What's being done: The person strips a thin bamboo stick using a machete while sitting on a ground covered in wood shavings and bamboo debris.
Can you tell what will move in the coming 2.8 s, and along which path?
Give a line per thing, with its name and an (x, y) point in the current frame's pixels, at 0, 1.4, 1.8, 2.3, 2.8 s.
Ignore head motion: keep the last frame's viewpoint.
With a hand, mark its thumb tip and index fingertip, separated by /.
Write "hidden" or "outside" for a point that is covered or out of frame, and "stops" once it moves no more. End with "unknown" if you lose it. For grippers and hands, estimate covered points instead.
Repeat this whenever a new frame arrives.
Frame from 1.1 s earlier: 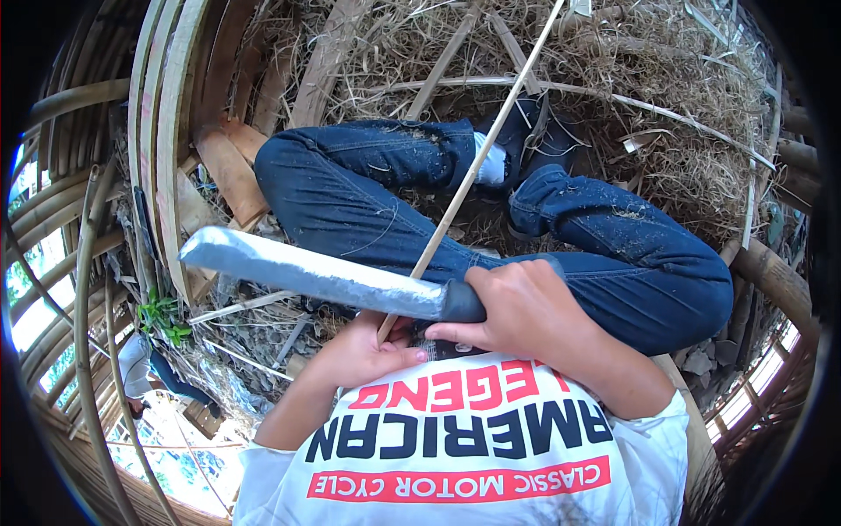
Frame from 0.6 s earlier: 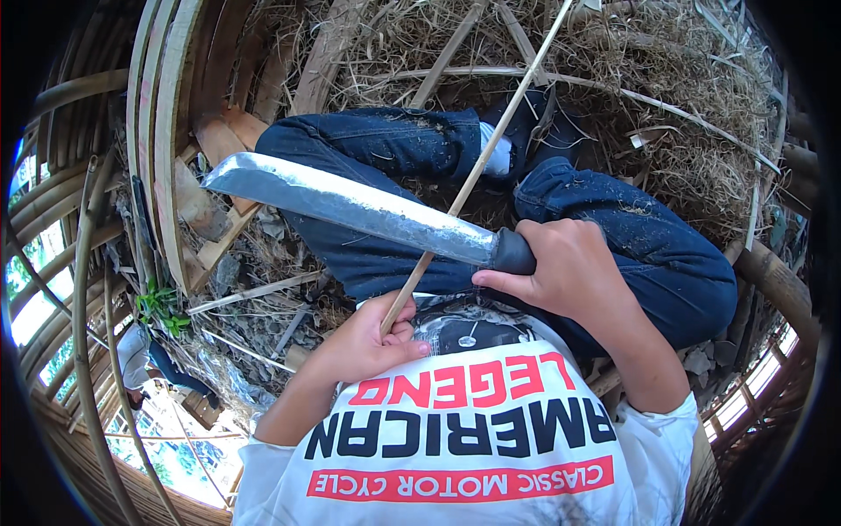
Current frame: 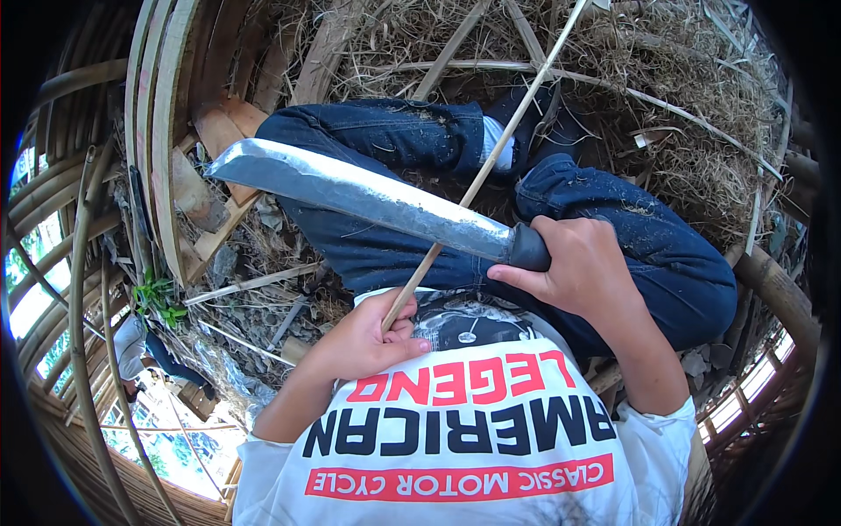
steel machete with black handle: (402, 210) (452, 111) (386, 204) (393, 204) (402, 200)
long thin bamboo stick: (490, 160) (484, 152) (479, 148) (487, 141) (489, 143)
left hand: (431, 345)/(406, 318) (404, 295)/(403, 319) (399, 287)/(406, 299) (432, 240)/(432, 259) (429, 247)/(426, 262)
right hand: (499, 272)/(546, 242) (529, 206)/(569, 212) (468, 277)/(518, 254) (468, 268)/(517, 245) (481, 260)/(527, 243)

